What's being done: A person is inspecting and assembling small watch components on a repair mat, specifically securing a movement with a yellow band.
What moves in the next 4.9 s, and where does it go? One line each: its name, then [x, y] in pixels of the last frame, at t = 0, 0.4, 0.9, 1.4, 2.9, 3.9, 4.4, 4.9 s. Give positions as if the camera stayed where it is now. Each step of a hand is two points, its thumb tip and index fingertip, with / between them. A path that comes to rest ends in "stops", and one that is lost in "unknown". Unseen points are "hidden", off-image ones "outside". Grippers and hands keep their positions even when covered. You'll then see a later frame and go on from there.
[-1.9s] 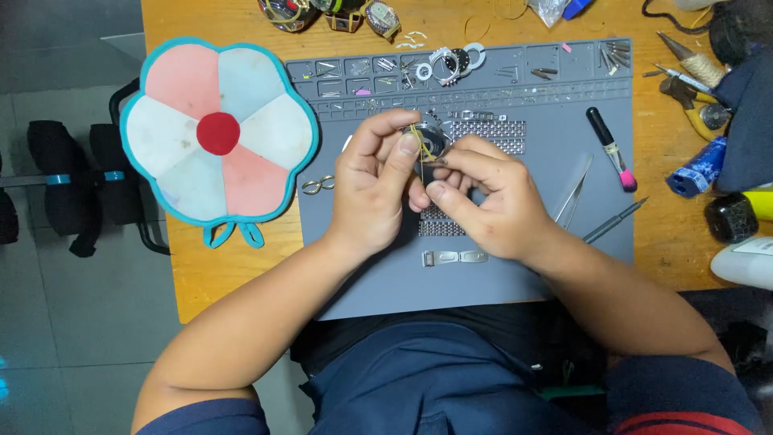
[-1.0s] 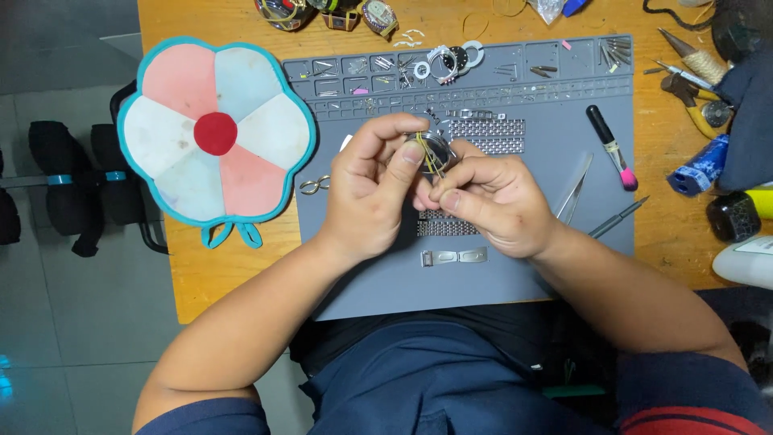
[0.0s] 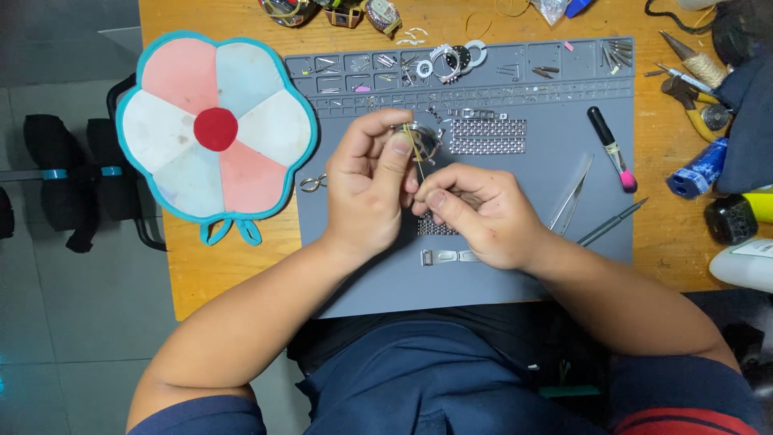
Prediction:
round silver watch case: [422, 141] [434, 156] [433, 157] [450, 157] [465, 176] [454, 158] [438, 138] [437, 135]
yellow rubber band: [417, 153] [428, 158] [426, 164] [444, 158] [464, 176] [451, 157] stops
left hand: [398, 137]/[408, 115] [417, 145]/[432, 124] [410, 155]/[414, 132] [436, 156]/[443, 137] [448, 186]/[442, 166] [444, 165]/[437, 140] [430, 143]/[422, 117] [425, 141]/[421, 117]
right hand: [430, 192]/[417, 200] [437, 180]/[431, 187] [434, 197]/[430, 198] [452, 190]/[441, 181] [471, 197]/[483, 197] [462, 173]/[466, 172] [460, 238]/[460, 207] [467, 241]/[472, 206]

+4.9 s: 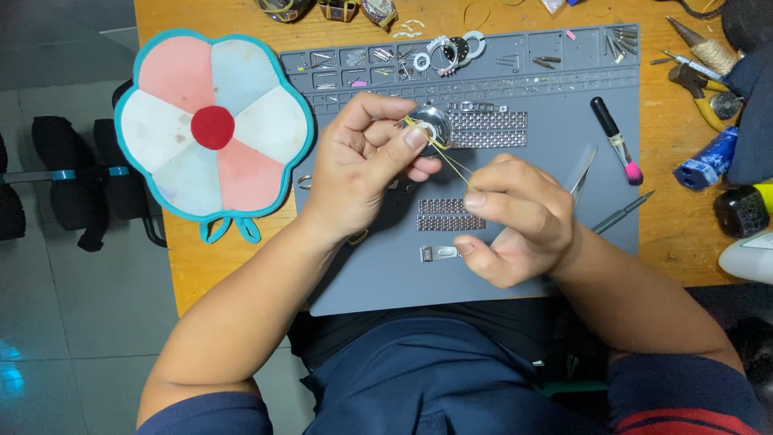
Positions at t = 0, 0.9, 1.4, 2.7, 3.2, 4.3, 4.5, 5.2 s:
round silver watch case: [430, 128] [436, 137] [417, 120] [436, 137] [462, 161] hidden hidden hidden
yellow rubber band: [441, 152] [442, 161] [424, 137] [462, 162] [490, 158] hidden hidden hidden
left hand: [418, 134]/[415, 111] [420, 143]/[419, 119] [397, 123]/[393, 100] [415, 152]/[411, 131] [442, 172]/[449, 166] [424, 160]/[449, 138] [430, 167]/[447, 157] [434, 237]/[439, 236]
right hand: [461, 236]/[464, 201] [452, 267]/[450, 255] [451, 217]/[442, 181] [644, 133]/[549, 41] [610, 151]/[544, 52] [468, 216]/[467, 179] [437, 243]/[440, 210] [412, 252]/[433, 213]

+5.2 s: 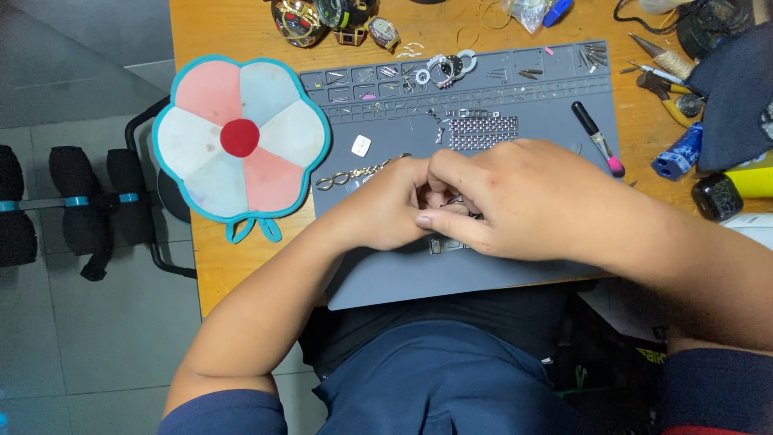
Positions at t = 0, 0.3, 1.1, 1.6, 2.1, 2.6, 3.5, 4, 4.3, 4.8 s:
round silver watch case: hidden hidden [448, 226] [446, 223] [450, 166] [459, 165] [460, 167] [455, 159] stops
yellow rubber band: hidden hidden [443, 224] [443, 221] [444, 165] [453, 162] [455, 166] [450, 156] stops
left hand: [445, 216]/[449, 213] [455, 248]/[471, 233] [438, 224]/[458, 199] [438, 218]/[464, 201] [438, 163]/[439, 139] [446, 162]/[460, 144] [450, 162]/[455, 148] [445, 158]/[449, 143] stops
right hand: [428, 224]/[444, 191] [416, 243]/[427, 217] [446, 187]/[414, 166] [490, 151]/[418, 162] [545, 144]/[463, 83] [561, 179]/[517, 69] [477, 185]/[516, 93] [469, 195]/[500, 127] [458, 176]/[490, 121] [466, 171]/[474, 131]

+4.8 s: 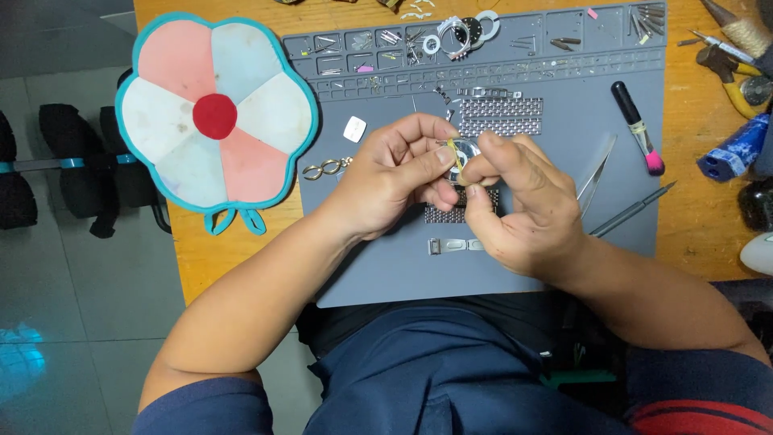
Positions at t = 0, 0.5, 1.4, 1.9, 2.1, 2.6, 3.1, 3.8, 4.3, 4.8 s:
round silver watch case: [464, 160] [452, 145] [451, 144] [451, 140] [451, 135] [458, 141] [457, 159] stops
yellow rubber band: [455, 161] [450, 149] [450, 148] [452, 143] [450, 135] [459, 142] [460, 161] stops
left hand: [450, 156]/[454, 141] [436, 141]/[440, 127] [440, 140]/[440, 125] [439, 139]/[436, 125] [432, 133]/[441, 113] [449, 171]/[437, 125] [457, 193]/[427, 149] [458, 194]/[432, 153] [460, 193]/[430, 146] [467, 196]/[438, 151]
right hand: [476, 176]/[488, 139] [468, 167]/[483, 137] [449, 164]/[464, 118] [472, 161]/[465, 115] [467, 159]/[468, 114] [479, 154]/[480, 113] [481, 171]/[480, 130] [483, 173]/[474, 129] [486, 168]/[479, 128] [488, 170]/[481, 129]

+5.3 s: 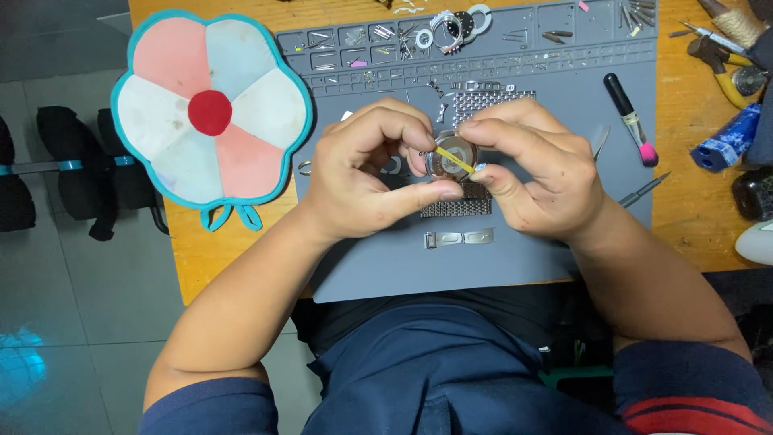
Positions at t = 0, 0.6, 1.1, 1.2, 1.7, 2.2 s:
round silver watch case: [453, 158] [455, 164] [455, 163] [452, 153] [449, 167] [446, 177]
yellow rubber band: [454, 160] [458, 165] [459, 164] [453, 152] [449, 167] [446, 177]
left hand: [457, 194]/[425, 151] [464, 195]/[432, 155] [460, 199]/[432, 157] [450, 179]/[426, 138] [440, 135]/[424, 167] [442, 142]/[421, 174]
right hand: [481, 171]/[469, 127] [470, 172]/[469, 134] [480, 169]/[471, 137] [475, 161]/[473, 137] [449, 195]/[481, 138] [445, 205]/[474, 169]

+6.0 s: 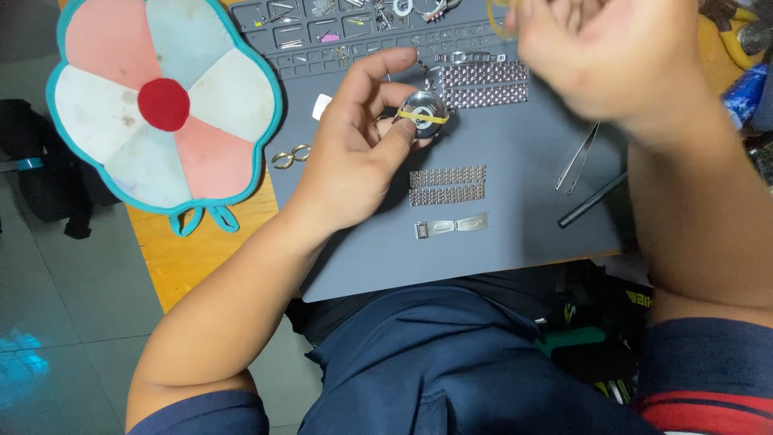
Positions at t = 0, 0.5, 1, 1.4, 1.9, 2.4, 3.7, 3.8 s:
round silver watch case: [424, 115] [445, 136] [437, 141] [434, 139] [443, 128] [449, 130] [448, 113] [453, 120]
yellow rubber band: [423, 117] [438, 138] [423, 139] [420, 142] [454, 134] [460, 129] [459, 114] [464, 117]
yellow rubber band: [500, 17] [460, 117] [454, 141] [449, 149] [445, 126] [456, 113] [448, 112] [454, 121]
left hand: [412, 122]/[409, 57] [442, 141]/[441, 91] [438, 141]/[464, 119] [439, 144]/[451, 135] [432, 128]/[430, 100] [438, 134]/[438, 103] [437, 118]/[437, 91] [443, 123]/[439, 103]
right hand: [522, 28]/[527, 54] [476, 123]/[475, 121] [468, 143]/[466, 148] [474, 155]/[462, 159] [448, 177]/[468, 169] [469, 144]/[482, 150] [480, 147]/[477, 143] [475, 153]/[477, 143]

